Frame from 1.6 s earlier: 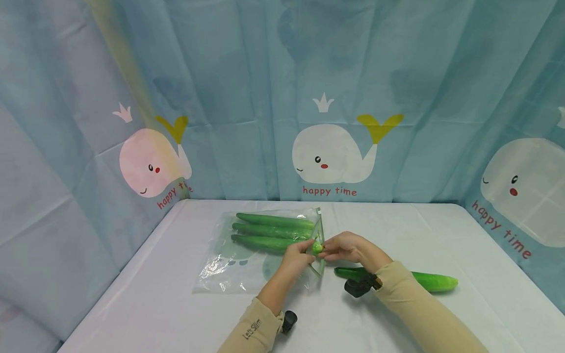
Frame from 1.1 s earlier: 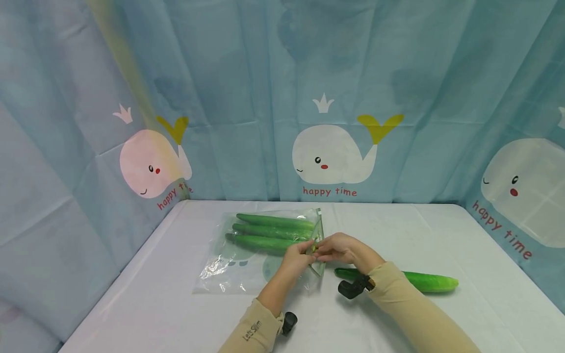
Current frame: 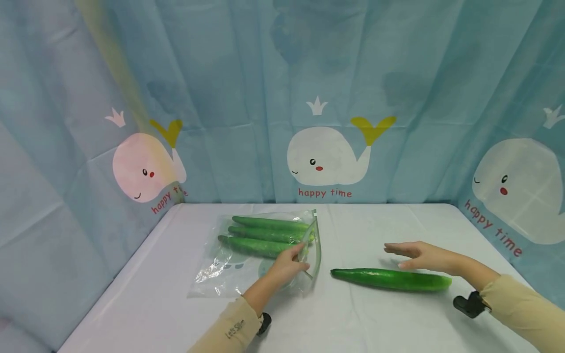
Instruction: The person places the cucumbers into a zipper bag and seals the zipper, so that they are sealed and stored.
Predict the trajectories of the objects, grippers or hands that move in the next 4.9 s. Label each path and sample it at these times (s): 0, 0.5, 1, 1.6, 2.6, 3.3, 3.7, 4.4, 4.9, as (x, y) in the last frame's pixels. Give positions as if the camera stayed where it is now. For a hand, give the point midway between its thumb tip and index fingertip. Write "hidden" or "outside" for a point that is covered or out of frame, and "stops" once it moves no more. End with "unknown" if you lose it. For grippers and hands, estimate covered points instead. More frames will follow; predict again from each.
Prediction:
green cucumber: (392, 279) (392, 279) (393, 280) (392, 270) (374, 258) (360, 264) (350, 267) (337, 265) (327, 264)
right hand: (390, 258) (425, 280) (425, 284) (430, 269) (414, 258) (392, 262) (383, 269) (373, 271) (366, 271)

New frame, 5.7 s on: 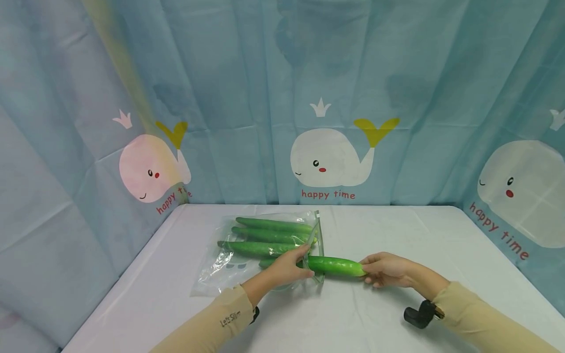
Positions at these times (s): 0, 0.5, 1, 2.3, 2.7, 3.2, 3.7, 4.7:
green cucumber: (313, 264) (301, 263) (292, 263) (272, 263) (266, 263) (264, 271) stops
left hand: (308, 260) (309, 262) (310, 261) (311, 261) (311, 263) (304, 238) (303, 209) (303, 207)
right hand: (353, 272) (343, 271) (335, 273) (318, 266) (317, 263) (316, 222) (309, 214) (307, 221)

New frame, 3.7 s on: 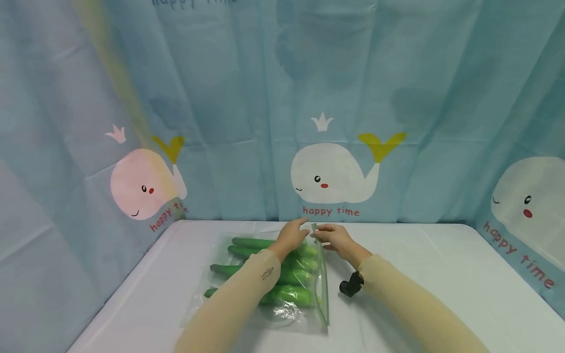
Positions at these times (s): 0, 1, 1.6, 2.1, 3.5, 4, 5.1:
left hand: (304, 226) (304, 224) (301, 220) (300, 219) (295, 216) stops
right hand: (311, 232) (308, 239) (312, 253) (313, 262) (317, 291) (318, 298) (322, 326)

